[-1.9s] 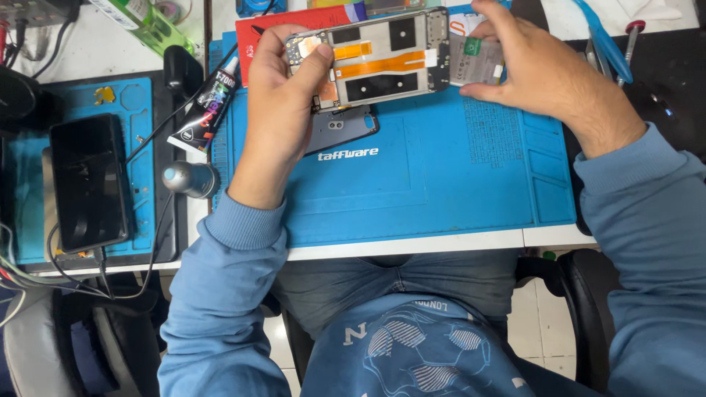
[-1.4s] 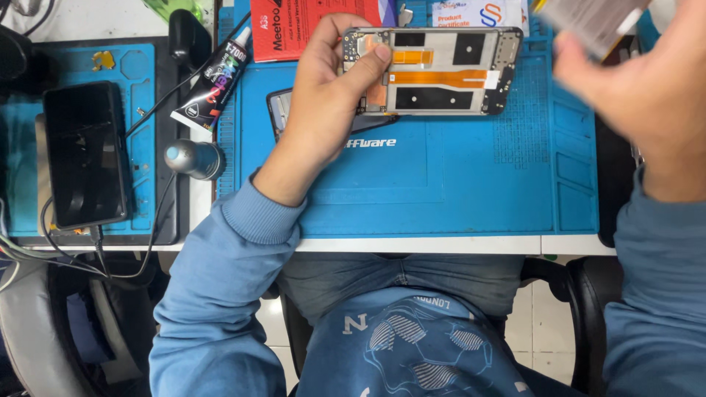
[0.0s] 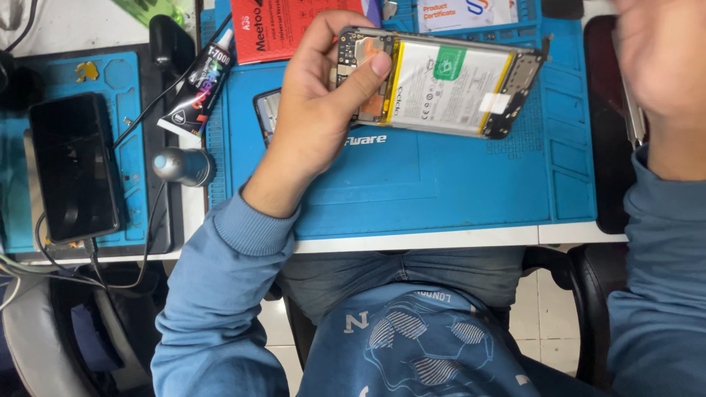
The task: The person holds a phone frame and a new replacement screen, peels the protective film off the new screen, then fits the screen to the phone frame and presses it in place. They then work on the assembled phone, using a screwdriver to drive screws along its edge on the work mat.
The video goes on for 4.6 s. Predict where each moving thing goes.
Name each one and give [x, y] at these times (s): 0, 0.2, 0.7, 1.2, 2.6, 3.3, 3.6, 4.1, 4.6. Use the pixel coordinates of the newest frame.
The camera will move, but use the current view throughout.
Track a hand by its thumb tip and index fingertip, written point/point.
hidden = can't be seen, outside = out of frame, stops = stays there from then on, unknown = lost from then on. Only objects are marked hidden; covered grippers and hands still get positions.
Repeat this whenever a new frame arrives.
open phone frame: [437, 84] [432, 103] [428, 89] [429, 101] [438, 128] [438, 133] [440, 134] [431, 89] [439, 89]
phone battery with yellow edges: [447, 88] [447, 118] [435, 115] [434, 131] [437, 154] [438, 161] [439, 161] [443, 115] [452, 111]
left hand: [385, 61]/[372, 39] [397, 79]/[383, 42] [417, 93]/[411, 43] [421, 114]/[416, 56] [422, 113]/[431, 88] [423, 118]/[438, 93] [424, 119]/[436, 98] [402, 90]/[410, 67] [411, 101]/[417, 76]
right hand: outside/[619, 17] [565, 18]/[547, 29] [467, 88]/[441, 74] [476, 110]/[457, 73] [478, 108]/[465, 69] [480, 115]/[467, 69] [480, 119]/[471, 75] [423, 174]/[458, 68] [430, 153]/[451, 65]

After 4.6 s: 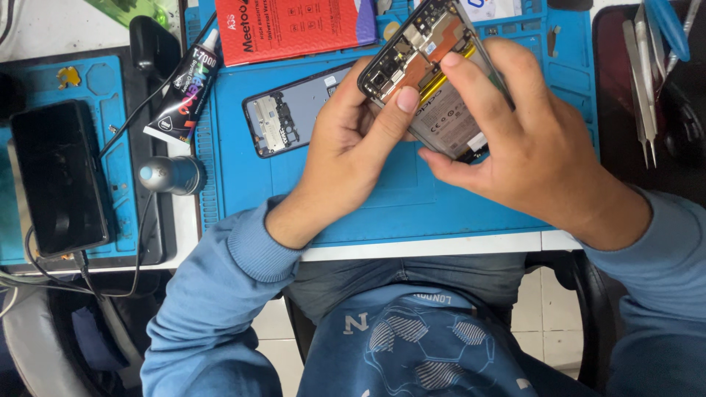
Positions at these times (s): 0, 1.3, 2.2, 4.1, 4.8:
open phone frame: [438, 88] [425, 164] [419, 164] [413, 177] [413, 177]
phone battery with yellow edges: [452, 110] [440, 167] [426, 167] [422, 177] [422, 177]
metal motherboard cover plate: [271, 122] [271, 122] [271, 122] [271, 122] [281, 93]
phone back cover: [306, 108] [306, 108] [306, 108] [313, 103] [319, 98]
silver screwdriver with red cap: [674, 57] hidden hidden hidden [541, 72]
left hand: [408, 102]/[414, 73] [395, 140]/[396, 130] [377, 141]/[374, 127] [279, 119]/[258, 89] [288, 97]/[270, 80]
right hand: [430, 153]/[450, 64] [450, 192]/[429, 121] [475, 249]/[497, 249] unknown

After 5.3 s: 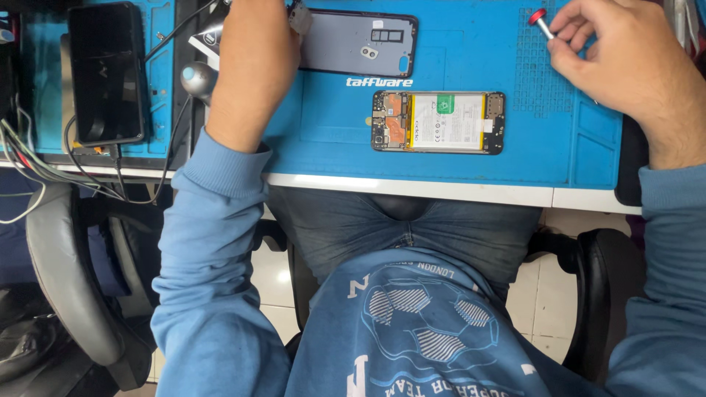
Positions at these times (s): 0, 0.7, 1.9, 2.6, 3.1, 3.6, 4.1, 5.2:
metal motherboard cover plate: [299, 18] [405, 64] [415, 99] [416, 103] [413, 108] [388, 120] stops
left hand: [286, 22]/outside [388, 79]/[379, 26] [351, 150]/[385, 128] [349, 144]/[393, 139] [352, 147]/[389, 148] [346, 140]/[365, 113] [382, 156]/[383, 97] [381, 161]/[381, 110]
right hand: [556, 43]/[561, 29] [408, 108]/[421, 34] [439, 155]/[429, 93] [434, 149]/[425, 87] [430, 154]/[421, 94] [407, 170]/[393, 134] [409, 165]/[397, 126] [403, 176]/[405, 106]

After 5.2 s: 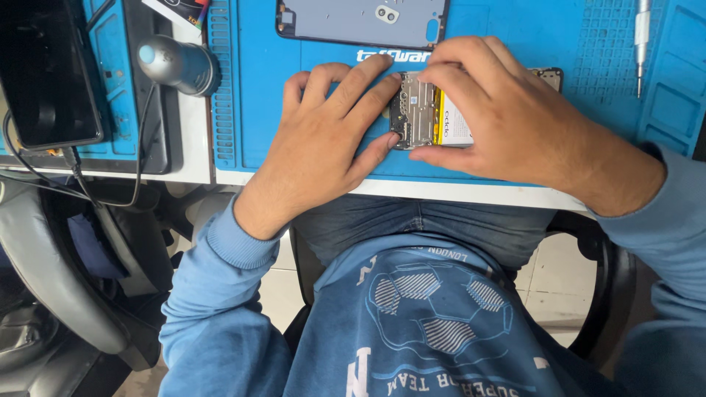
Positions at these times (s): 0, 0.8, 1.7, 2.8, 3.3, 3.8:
silver screwdriver with red cap: [642, 31] [642, 31] [642, 31] outside [543, 24] [532, 51]
left hand: [393, 140]/[394, 79] [392, 138]/[394, 77] [389, 142]/[386, 68] [359, 30]/[344, 11] [430, 100]/[426, 63] [429, 96]/[421, 64]
right hand: [418, 157]/[423, 74] [423, 150]/[417, 78] [431, 148]/[427, 66] outside [528, 52]/outside [479, 76]/outside

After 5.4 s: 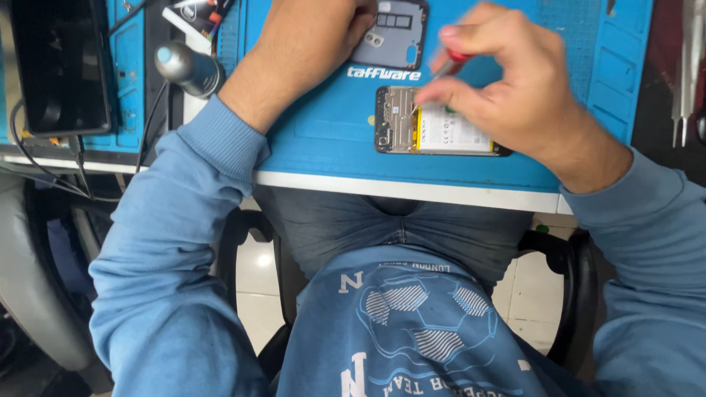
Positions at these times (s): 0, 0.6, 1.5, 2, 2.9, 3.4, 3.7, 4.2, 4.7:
silver screwdriver with red cap: [443, 69] [430, 78] [467, 38] [444, 44] [436, 55] [424, 42] [435, 44] [434, 52] [432, 54]
right hand: [429, 87]/[452, 43] [411, 102]/[423, 58] [458, 54]/[535, 3] [433, 71]/[459, 39] [444, 62]/[444, 52] [415, 60]/[407, 28] [412, 70]/[411, 33] [419, 88]/[420, 45] [418, 71]/[416, 43]

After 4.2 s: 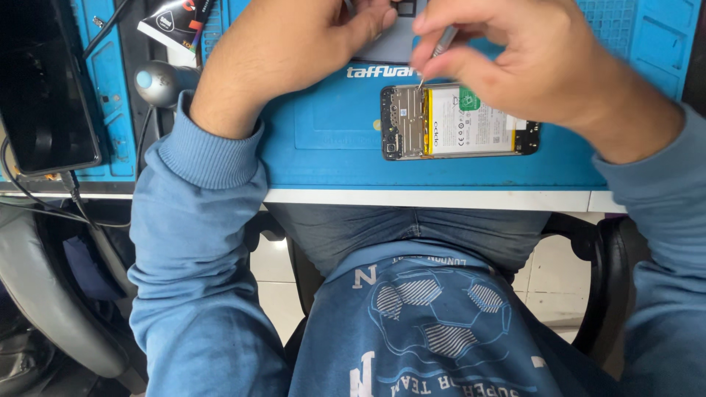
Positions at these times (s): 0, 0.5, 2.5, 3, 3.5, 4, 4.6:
silver screwdriver with red cap: [443, 42] [438, 48] hidden [443, 21] [418, 85] [408, 112] [411, 105]
left hand: [382, 19]/[377, 7] [382, 25]/[383, 15] [417, 15]/[418, 4] [402, 45]/[400, 26] [363, 143]/[372, 115] [358, 155]/[371, 127] [365, 154]/[374, 125]
right hand: [427, 76]/[425, 28] [425, 58]/[421, 29] [511, 9]/[526, 1] [470, 39]/[499, 8] [404, 122]/[408, 42] [396, 140]/[390, 90] [397, 130]/[395, 83]

